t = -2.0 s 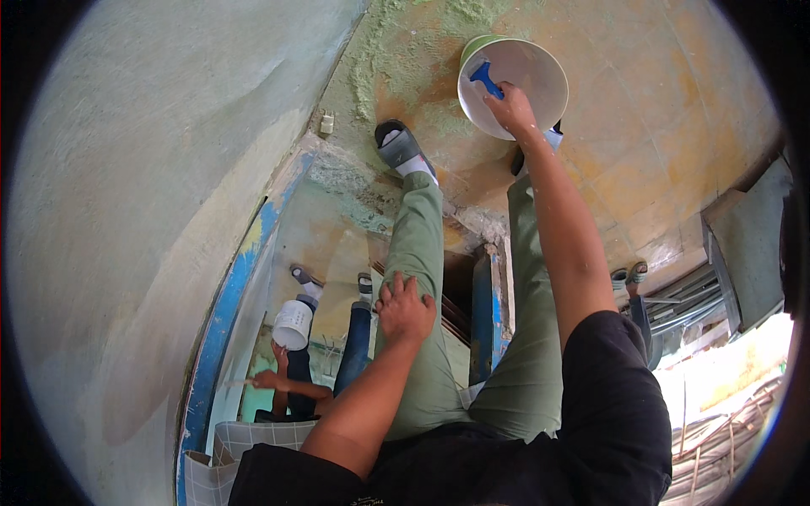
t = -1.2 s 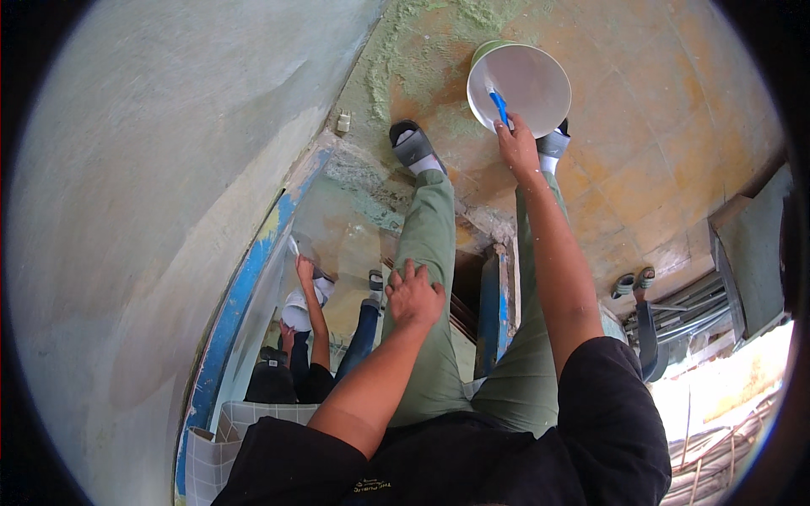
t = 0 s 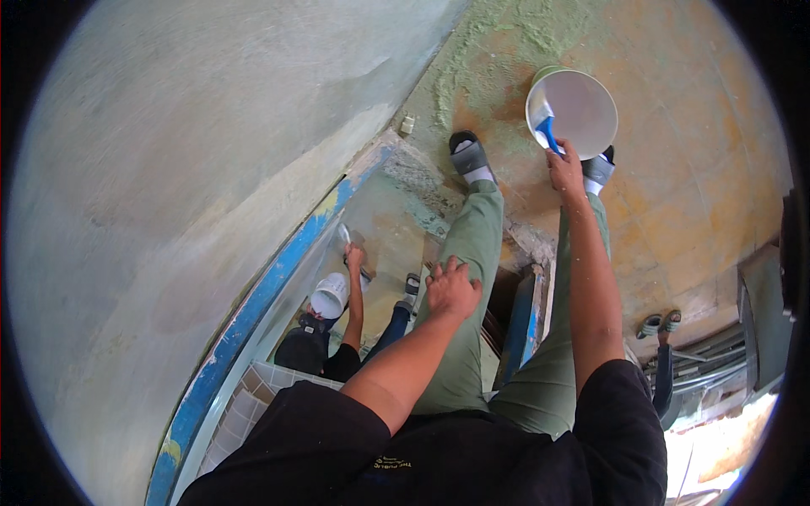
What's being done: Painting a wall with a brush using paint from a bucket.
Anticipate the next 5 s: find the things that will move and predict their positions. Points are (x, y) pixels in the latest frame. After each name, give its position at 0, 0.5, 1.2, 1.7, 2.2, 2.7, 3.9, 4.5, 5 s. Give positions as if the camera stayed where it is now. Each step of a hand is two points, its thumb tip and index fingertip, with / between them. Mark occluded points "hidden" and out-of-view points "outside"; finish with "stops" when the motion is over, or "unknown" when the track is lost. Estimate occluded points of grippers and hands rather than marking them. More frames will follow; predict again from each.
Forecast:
blue-handled paintbrush: (545, 126) (552, 127) (556, 127) (553, 125) (547, 127) (547, 128) (333, 171) (334, 175) (367, 149)
right hand: (549, 151)/(553, 143) (552, 150)/(555, 145) (555, 149)/(557, 144) (555, 147)/(556, 143) (549, 149)/(549, 145) (551, 152)/(547, 147) (337, 196)/(340, 195) (355, 190)/(354, 181) (374, 165)/(378, 166)

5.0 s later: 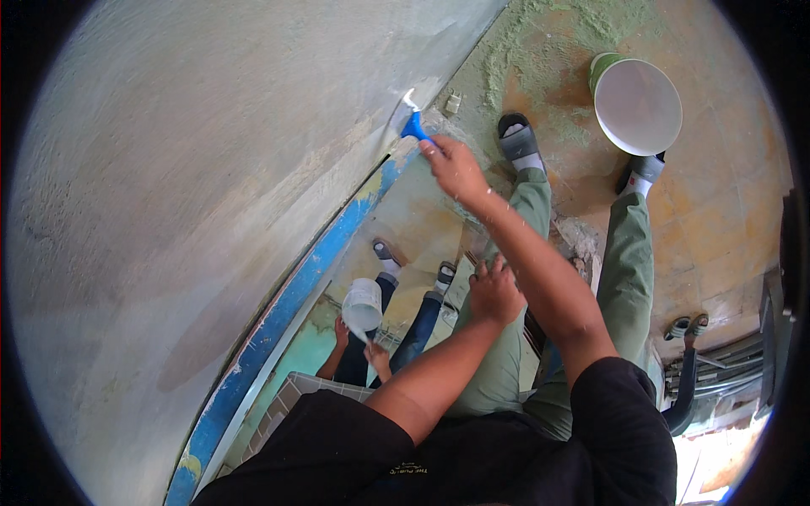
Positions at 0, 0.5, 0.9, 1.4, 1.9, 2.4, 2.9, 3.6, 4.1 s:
blue-handled paintbrush: (414, 126) (332, 209) (408, 124) (374, 238) (357, 169) (367, 160) (382, 141) (337, 195) (282, 243)
left hand: (521, 286)/(506, 263) (514, 275)/(500, 256) (524, 264)/(509, 248) (473, 285)/(467, 275) (381, 341)/(374, 327) (461, 347)/(451, 323) (428, 351)/(424, 332) (432, 350)/(431, 332) (438, 361)/(439, 339)
right hand: (424, 145)/(426, 146) (368, 231)/(361, 209) (417, 141)/(421, 147) (410, 260)/(414, 245) (365, 197)/(378, 187) (387, 184)/(397, 177) (389, 161)/(402, 165) (363, 223)/(381, 216) (306, 282)/(351, 276)

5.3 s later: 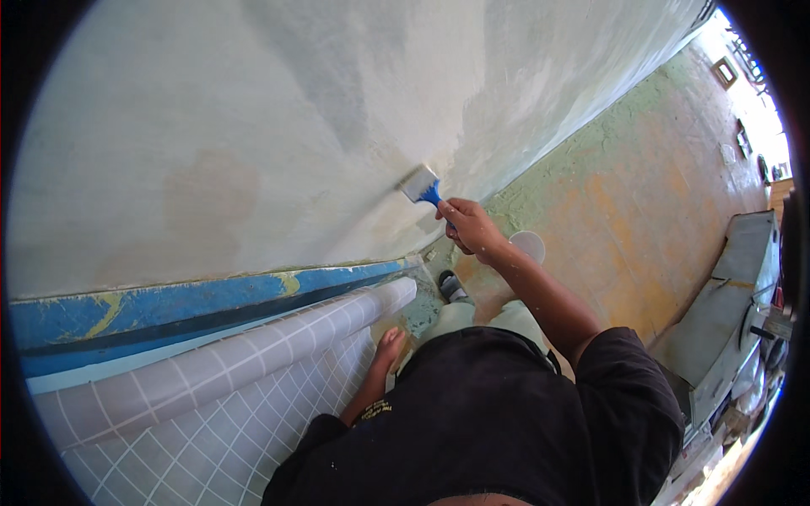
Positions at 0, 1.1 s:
blue-handled paintbrush: (430, 194) (340, 163)
left hand: (403, 331)/(396, 327) (400, 312)/(400, 314)
right hand: (443, 205)/(438, 220) (371, 190)/(361, 214)

